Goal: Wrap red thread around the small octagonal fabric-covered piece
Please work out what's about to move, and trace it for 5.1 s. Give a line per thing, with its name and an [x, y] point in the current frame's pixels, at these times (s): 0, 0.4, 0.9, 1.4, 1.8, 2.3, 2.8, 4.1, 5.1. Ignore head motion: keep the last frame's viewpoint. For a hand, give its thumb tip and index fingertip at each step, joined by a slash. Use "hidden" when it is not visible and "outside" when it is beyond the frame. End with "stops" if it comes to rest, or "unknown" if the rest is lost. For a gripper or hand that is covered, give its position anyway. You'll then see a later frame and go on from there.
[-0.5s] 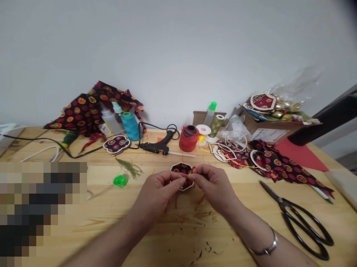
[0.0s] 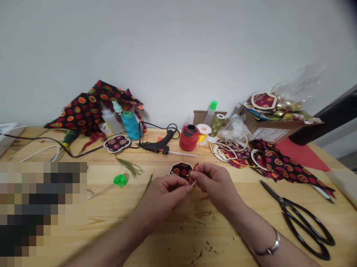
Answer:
short red cord: [194, 177] [193, 177] [195, 175] [190, 177] [189, 179] [189, 179] [188, 180] [180, 178] [188, 179]
left hand: [192, 186]/[192, 191] [194, 188]/[197, 190] [170, 169]/[175, 164] [188, 185]/[194, 173] [189, 182]/[192, 182] [190, 182]/[191, 183] [189, 183]/[191, 186] [182, 175]/[181, 177] [190, 183]/[190, 185]
right hand: [191, 173]/[193, 178] [192, 172]/[196, 178] [192, 172]/[197, 177] [188, 178]/[191, 183] [188, 178]/[191, 180] [188, 179]/[191, 180] [187, 181]/[190, 181] [184, 207]/[182, 211] [188, 175]/[189, 180]

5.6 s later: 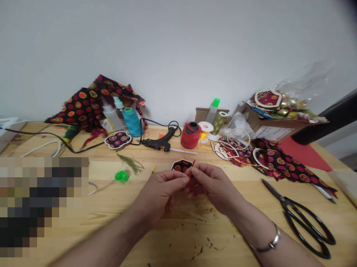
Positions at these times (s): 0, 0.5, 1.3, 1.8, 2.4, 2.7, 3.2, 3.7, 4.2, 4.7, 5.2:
left hand: [190, 179]/[191, 181] [190, 178]/[191, 181] [191, 180]/[193, 181] [189, 178]/[191, 180] [188, 176]/[190, 182] [190, 177]/[190, 178] [193, 184]/[194, 187] [194, 190]/[203, 192] [187, 177]/[189, 161] [188, 177]/[194, 176] [190, 177]/[191, 180]
right hand: [192, 168]/[189, 176] [188, 174]/[190, 176] [190, 175]/[193, 178] [188, 175]/[190, 177] [193, 172]/[192, 177] [195, 170]/[194, 174] [195, 171]/[194, 175] [194, 170]/[198, 176] [191, 174]/[194, 177] stops

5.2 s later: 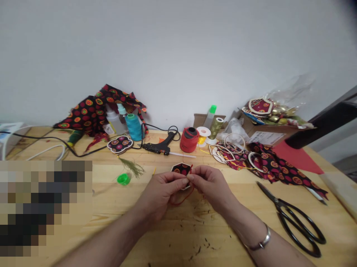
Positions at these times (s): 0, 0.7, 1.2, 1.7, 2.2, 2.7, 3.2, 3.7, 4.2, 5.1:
left hand: [189, 179]/[190, 182] [185, 176]/[187, 179] [181, 171]/[181, 175] [182, 174]/[180, 179] [185, 176]/[186, 180] [190, 182]/[189, 187] [188, 177]/[188, 181] [189, 180]/[190, 182] [189, 178]/[190, 182] [187, 177]/[186, 185]
right hand: [188, 176]/[190, 179] [189, 172]/[188, 183] [188, 186]/[186, 189] [178, 211]/[178, 216] [187, 173]/[190, 172] [188, 174]/[193, 180] [188, 173]/[183, 176] [188, 176]/[188, 179] [190, 175]/[190, 180] [190, 175]/[192, 181]

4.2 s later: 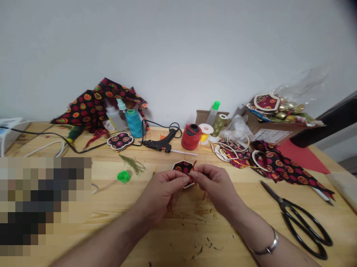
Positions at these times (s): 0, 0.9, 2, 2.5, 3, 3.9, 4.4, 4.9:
left hand: [191, 177]/[192, 181] [189, 175]/[188, 184] [194, 186]/[202, 187] [178, 172]/[180, 160] [192, 182]/[196, 173] [193, 180]/[192, 185] [188, 173]/[188, 178] [185, 171]/[186, 175]
right hand: [192, 174]/[192, 178] [192, 174]/[194, 180] [194, 171]/[195, 178] [194, 171]/[199, 178] [191, 175]/[195, 180] [190, 178]/[193, 180] [193, 172]/[188, 178] [190, 184]/[188, 186]

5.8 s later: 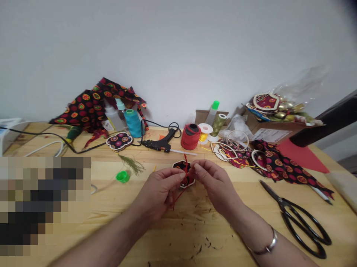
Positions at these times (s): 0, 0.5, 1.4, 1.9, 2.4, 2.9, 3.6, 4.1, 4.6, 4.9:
short red cord: [186, 174] [191, 176] [192, 176] [189, 176] [188, 177] [191, 174] [195, 175] [196, 174] [192, 173] [191, 174]
left hand: [186, 173]/[187, 175] [191, 180]/[193, 182] [192, 180]/[193, 182] [190, 177]/[192, 180] [189, 177]/[189, 184] [188, 175]/[190, 177] [190, 186]/[199, 186] [187, 184]/[194, 187] [190, 185]/[192, 168] [188, 182]/[195, 175]
right hand: [196, 166]/[193, 169] [190, 172]/[193, 177] [191, 172]/[195, 177] [189, 174]/[189, 178] [191, 176]/[190, 179] [193, 171]/[193, 176] [194, 168]/[195, 176] [195, 168]/[198, 174] [191, 171]/[194, 177] [191, 173]/[192, 179]

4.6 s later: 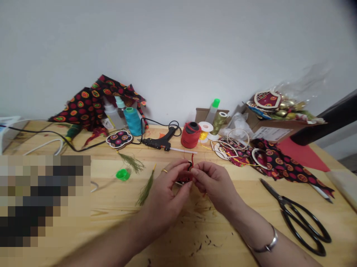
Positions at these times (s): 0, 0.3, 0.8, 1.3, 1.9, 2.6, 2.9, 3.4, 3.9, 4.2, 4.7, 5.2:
short red cord: [192, 171] [191, 172] [190, 172] [189, 173] [192, 170] [191, 170] [191, 172] [189, 174] [189, 175] [189, 175] [185, 171] [184, 172]
left hand: [190, 183]/[192, 166] [188, 180]/[195, 173] [189, 177]/[195, 181] [193, 182]/[198, 181] [183, 175]/[190, 178] [191, 178]/[195, 165] [190, 179]/[197, 170] [189, 177]/[194, 178] [190, 177]/[191, 179] [191, 177]/[191, 180] [185, 170]/[186, 174] [183, 169]/[185, 170]
right hand: [191, 169]/[194, 175] [191, 171]/[192, 176] [191, 170]/[191, 177] [189, 173]/[189, 177] [191, 168]/[192, 175] [193, 170]/[190, 173] [192, 170]/[190, 175] [190, 172]/[190, 177] [190, 172]/[191, 177] [189, 173]/[190, 178] [193, 170]/[188, 173] [188, 183]/[184, 182]

